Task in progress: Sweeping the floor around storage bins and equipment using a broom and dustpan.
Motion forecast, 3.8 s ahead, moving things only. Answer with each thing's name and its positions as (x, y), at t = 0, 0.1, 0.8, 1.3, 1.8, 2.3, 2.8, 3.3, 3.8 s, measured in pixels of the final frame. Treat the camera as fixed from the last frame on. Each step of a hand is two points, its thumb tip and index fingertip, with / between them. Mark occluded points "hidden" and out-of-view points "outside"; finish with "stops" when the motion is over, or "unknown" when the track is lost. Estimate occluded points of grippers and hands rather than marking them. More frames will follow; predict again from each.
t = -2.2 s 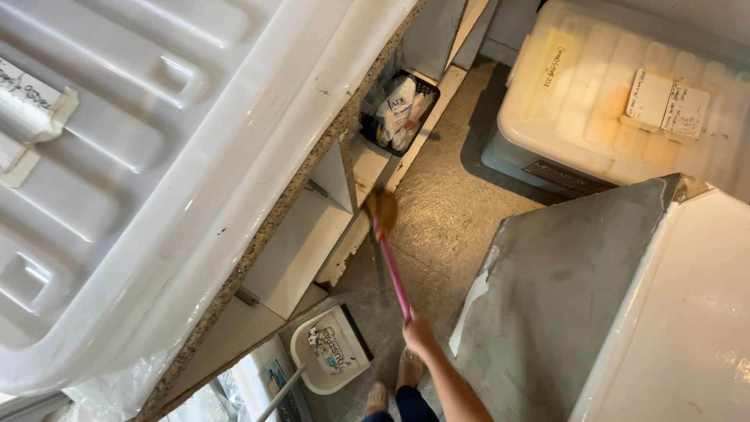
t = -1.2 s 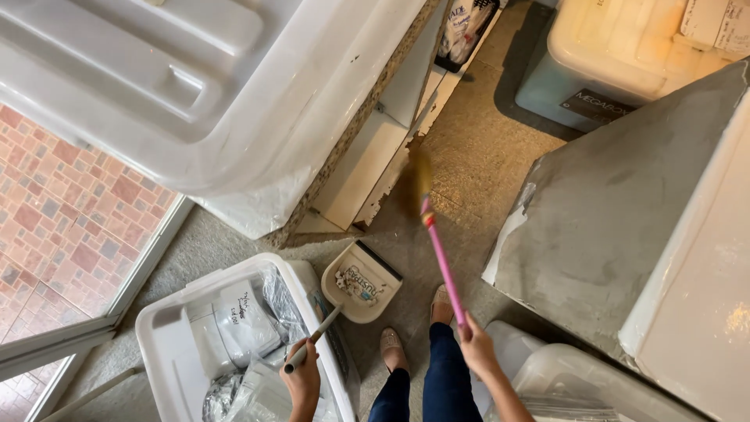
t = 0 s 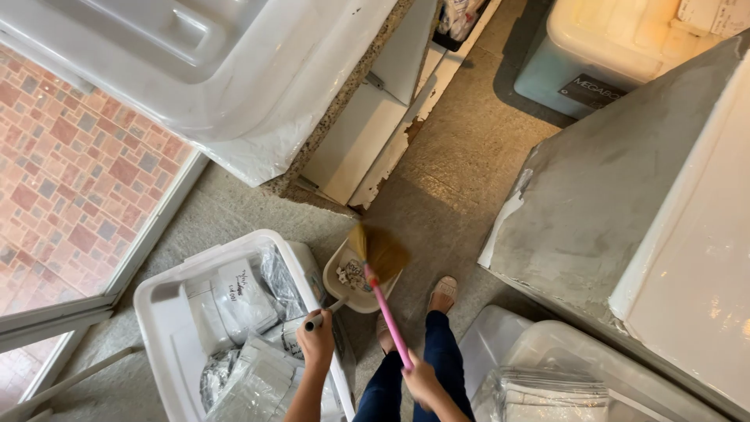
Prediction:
pink-handled straw broom: (377, 292) (380, 296) (350, 292) (326, 232) (394, 278) (386, 286) (392, 233) (440, 197) (446, 235)
white long-handled dustpan: (355, 279) (354, 280) (372, 291) (366, 286) (370, 290) (371, 291) (379, 278) stops
left hand: (323, 311)/(331, 316) (325, 316)/(332, 319) (339, 345)/(348, 345) (346, 343)/(352, 346) (351, 355)/(356, 355) (357, 348)/(357, 347) (366, 333)/(367, 333) (366, 340)/(368, 333) (360, 340)/(363, 333)
right hand: (403, 366)/(405, 345) (416, 392)/(418, 364) (419, 384)/(399, 348) (355, 268)/(368, 286) (475, 386)/(471, 348) (433, 387)/(441, 359) (429, 289)/(426, 281) (458, 298)/(463, 283) (482, 354)/(493, 329)

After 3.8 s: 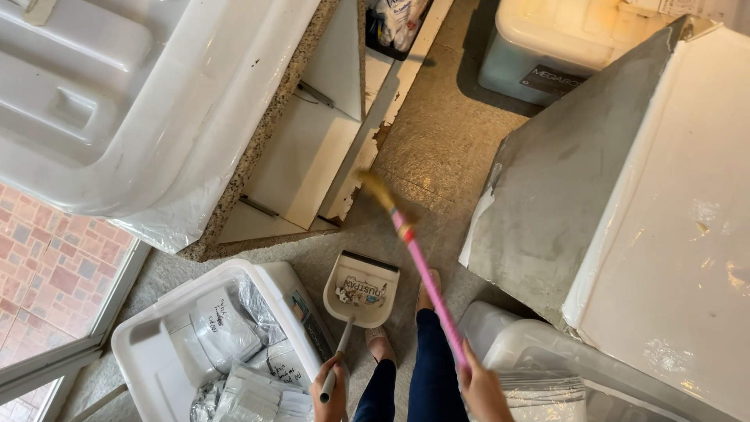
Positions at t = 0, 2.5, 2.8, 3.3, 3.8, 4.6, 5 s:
pink-handled straw broom: (414, 249) (449, 271) (453, 271) (435, 275) (432, 301) (427, 318) (435, 319)
left hand: (337, 365)/(340, 357) (373, 352)/(372, 348) (387, 351)/(386, 345) (329, 372)/(311, 388) (289, 374)/(294, 372) (306, 362)/(318, 361) (314, 362)/(324, 364)
right hand: (457, 367)/(467, 339) (427, 392)/(445, 371) (442, 392)/(458, 371) (442, 394)/(456, 371) (433, 418)/(444, 401) outside/(438, 417) outside/(441, 413)

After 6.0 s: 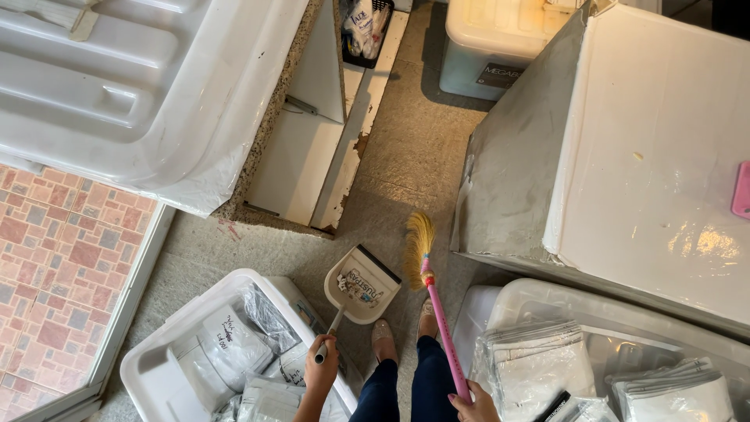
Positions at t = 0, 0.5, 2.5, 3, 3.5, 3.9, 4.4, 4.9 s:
pink-handled straw broom: (432, 294) (435, 290) hidden hidden hidden (647, 279) (438, 243) (408, 310)
white long-handled dustpan: (360, 287) (360, 287) (397, 264) (390, 239) (419, 191) (467, 155) (454, 173) (416, 229)
left hand: (329, 341)/(339, 342) (327, 343)/(338, 342) (385, 246)/(381, 255) (362, 211)/(361, 221) (343, 107)/(341, 131) outside/(403, 27) outside/(397, 1) (420, 135)/(412, 153)

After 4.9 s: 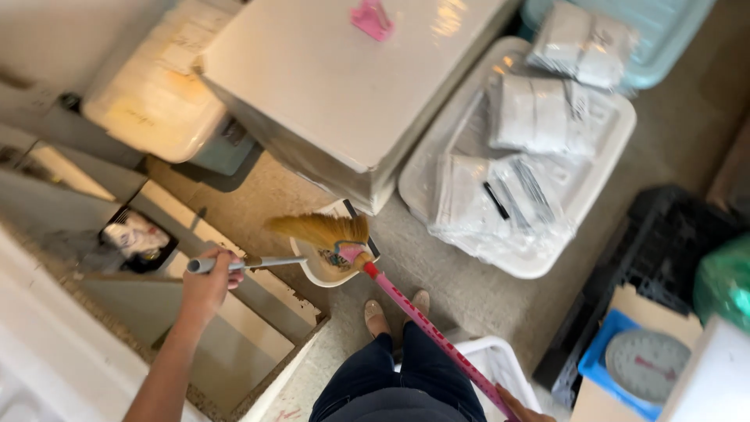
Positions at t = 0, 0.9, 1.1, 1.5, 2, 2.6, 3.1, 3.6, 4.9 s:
pink-handled straw broom: (384, 284) (444, 303) (423, 286) (385, 210) (376, 239) (479, 306) (370, 279) (498, 319) hidden
white long-handled dustpan: (329, 252) (374, 267) (364, 262) (347, 249) (351, 246) (347, 255) (348, 254) (409, 268) (558, 279)
left hand: (226, 253)/(239, 261) (338, 272)/(342, 276) (334, 274)/(339, 277) (324, 264)/(330, 267) (324, 247)/(331, 250) (321, 260)/(324, 268) (329, 258)/(331, 265) (379, 267)/(382, 274) (597, 266)/(590, 273)
right hand: outside/(500, 382) (471, 409)/(477, 385) (441, 365)/(444, 353) (354, 260)/(363, 253) (368, 286)/(373, 275) (456, 361)/(464, 343) (385, 342)/(383, 322) (515, 411)/(522, 389) unknown

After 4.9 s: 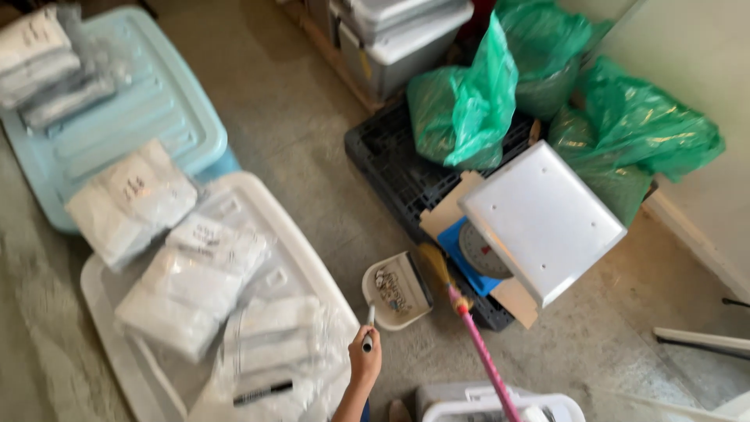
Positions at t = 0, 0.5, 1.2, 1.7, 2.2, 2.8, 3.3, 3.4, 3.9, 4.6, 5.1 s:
white long-handled dustpan: (394, 293) (352, 252) (341, 224) (336, 228) (336, 226) (337, 231) (337, 231) (337, 231) (337, 231) (337, 231) hidden
left hand: (374, 330)/(379, 338) (333, 266)/(340, 270) (317, 224)/(322, 226) (311, 212)/(311, 219) (311, 217)/(304, 211) (306, 228)/(285, 219) (373, 285)/(378, 256) (366, 279)/(373, 254) (363, 335)/(362, 345) outside outside

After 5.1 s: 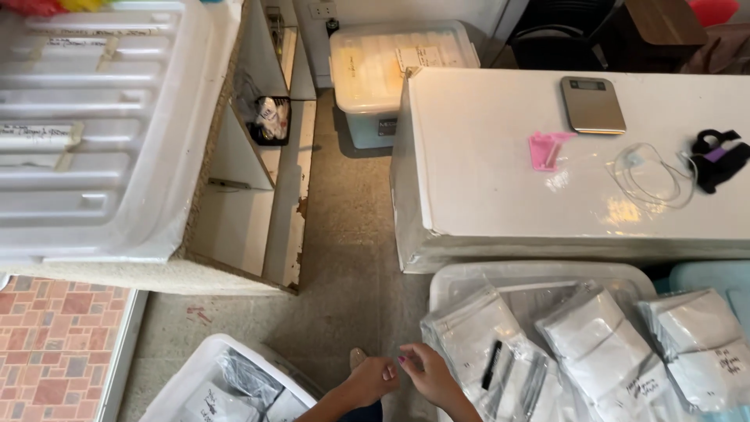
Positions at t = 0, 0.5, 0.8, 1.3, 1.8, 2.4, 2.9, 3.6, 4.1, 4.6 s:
left hand: (398, 381)/(394, 382) (352, 362)/(353, 360) (346, 364)/(346, 360) (354, 357)/(337, 359) (324, 363)/(329, 367) (301, 374)/(303, 369) (277, 398)/(233, 418) (247, 373)/(215, 404) (268, 328)/(244, 310) (313, 329)/(307, 294)
right hand: (402, 360)/(400, 351) (376, 330)/(376, 325) (362, 325)/(360, 319) (342, 334)/(334, 328) (327, 345)/(321, 341) (292, 353)/(276, 338) (287, 388)/(264, 371) (289, 333)/(262, 317) (332, 277)/(356, 237) (347, 285)/(376, 258)

